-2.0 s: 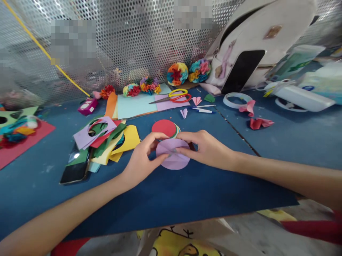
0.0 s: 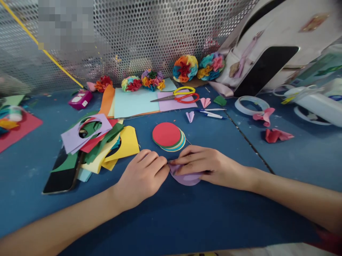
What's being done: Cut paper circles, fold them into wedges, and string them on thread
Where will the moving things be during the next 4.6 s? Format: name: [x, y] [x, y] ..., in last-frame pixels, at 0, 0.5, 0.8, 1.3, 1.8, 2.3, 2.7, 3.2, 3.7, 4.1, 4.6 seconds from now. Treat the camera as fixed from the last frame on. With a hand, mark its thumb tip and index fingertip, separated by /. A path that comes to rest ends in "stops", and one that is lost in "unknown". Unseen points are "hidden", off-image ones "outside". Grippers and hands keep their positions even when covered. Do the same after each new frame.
left hand: [166, 165]/[166, 170] [170, 177]/[168, 171] [172, 186]/[169, 178] [169, 182]/[170, 177] [168, 182]/[170, 177] [169, 180]/[170, 178] [167, 181]/[169, 178] [168, 180]/[173, 175] [165, 178]/[170, 179] stops
right hand: [186, 170]/[175, 176] [188, 171]/[172, 176] [191, 173]/[168, 170] [194, 177]/[171, 170] [194, 176]/[173, 172] [191, 176]/[172, 171] [190, 179]/[172, 172] [192, 195]/[174, 167] [199, 187]/[195, 179] [193, 184]/[187, 176] [186, 185]/[174, 171]

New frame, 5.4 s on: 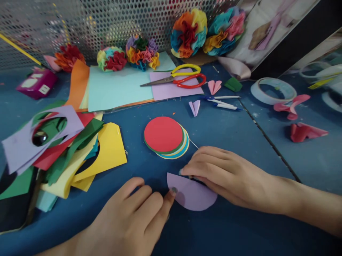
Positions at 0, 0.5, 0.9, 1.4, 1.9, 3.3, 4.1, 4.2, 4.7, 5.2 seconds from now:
lavender paper circle: [192, 193] [191, 192] [192, 192] [193, 194] [190, 194] [192, 219] [186, 200] [186, 198] stops
left hand: [163, 203]/[174, 195] [164, 203]/[171, 198] [161, 206]/[174, 196] [160, 206]/[176, 198] [153, 201]/[181, 200] [168, 224]/[177, 221] [168, 244]/[189, 234] [172, 252]/[190, 240] [174, 245]/[198, 230] [175, 235]/[196, 222]
right hand: [199, 175]/[183, 175] [212, 177]/[186, 176] [216, 179]/[191, 181] [205, 214]/[199, 187] [203, 190]/[196, 190] [209, 220]/[204, 209] [199, 199]/[205, 199] [200, 199]/[207, 199] [197, 192]/[210, 192] [199, 190]/[209, 193]

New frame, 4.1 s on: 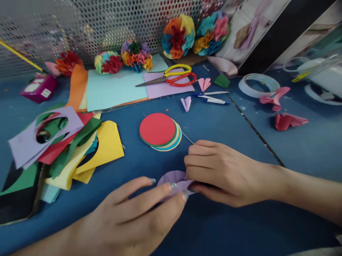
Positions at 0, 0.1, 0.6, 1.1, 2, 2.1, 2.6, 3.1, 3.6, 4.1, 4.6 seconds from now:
left hand: [160, 221]/[180, 213] [165, 230]/[182, 219] [168, 226]/[189, 211] [169, 218]/[188, 205] [175, 232]/[190, 208] [175, 230]/[191, 206] [174, 230]/[190, 206] [177, 228]/[189, 203] [174, 221]/[189, 202] [164, 215]/[176, 208] [156, 210]/[157, 216]
right hand: [189, 183]/[195, 185] [189, 183]/[197, 184] [187, 178]/[200, 178] [189, 176]/[199, 179] [187, 175]/[200, 179] [188, 175]/[199, 179] [188, 174]/[199, 179] [188, 176]/[200, 179] [189, 176]/[198, 179] stops

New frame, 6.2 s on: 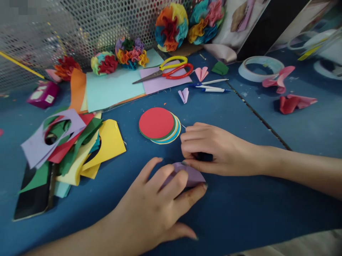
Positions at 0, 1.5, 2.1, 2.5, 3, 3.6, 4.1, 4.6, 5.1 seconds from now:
lavender paper circle: [184, 176] [183, 168] [180, 178] [180, 179] [183, 188] [185, 189] [187, 193] [183, 183] [179, 177]
left hand: [201, 235]/[204, 186] [173, 199]/[172, 145] [179, 189]/[172, 141] [181, 193]/[172, 143] [182, 199]/[183, 147] [176, 190]/[175, 141] [176, 189]/[177, 139] [176, 189]/[174, 137] [169, 193]/[176, 138]
right hand: [182, 158]/[197, 163] [196, 177]/[207, 175] [186, 203]/[187, 183] [182, 196]/[184, 187] [180, 191]/[182, 189] [180, 192]/[181, 190] [179, 191]/[182, 191] [178, 186]/[180, 180] [178, 180]/[177, 177]

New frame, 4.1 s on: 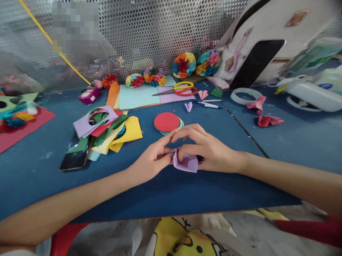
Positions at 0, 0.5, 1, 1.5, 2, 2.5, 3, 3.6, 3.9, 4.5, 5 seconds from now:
lavender paper circle: [184, 161] [182, 156] [180, 151] [181, 157] [182, 154] [182, 156] [181, 149] [181, 148] stops
left hand: [178, 154]/[182, 128] [178, 153]/[179, 128] [173, 158]/[181, 129] [176, 153]/[183, 129] [183, 150]/[171, 125] [182, 158]/[175, 126] [184, 154]/[177, 153] [178, 152]/[179, 148] [177, 151]/[178, 146] [174, 147]/[174, 143] [174, 145]/[176, 145]
right hand: [179, 159]/[181, 160] [179, 157]/[181, 155] [179, 154]/[179, 149] [178, 154]/[182, 151] [183, 148]/[187, 150] [182, 148]/[188, 155] [185, 145]/[194, 152] [184, 149]/[192, 153] [182, 152]/[182, 141] [181, 149]/[179, 141] [182, 146]/[181, 148]

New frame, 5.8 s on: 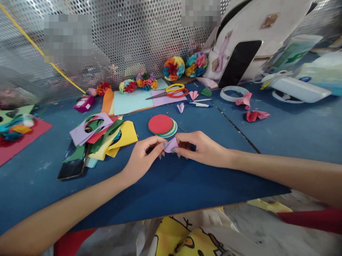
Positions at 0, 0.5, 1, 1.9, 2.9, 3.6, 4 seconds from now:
lavender paper circle: [171, 146] [174, 153] [171, 176] [173, 155] [172, 155] [173, 157] [174, 160]
left hand: [167, 143]/[169, 149] [168, 149]/[170, 148] [160, 140]/[164, 140] [179, 166]/[175, 141] [168, 149]/[170, 150] [170, 152]/[170, 154] [172, 153]/[173, 154]
right hand: [174, 148]/[178, 153] [174, 146]/[184, 153] [176, 175]/[172, 162] [179, 148]/[181, 153] [173, 153]/[175, 151] [174, 151]/[175, 154] [174, 154]/[176, 156]

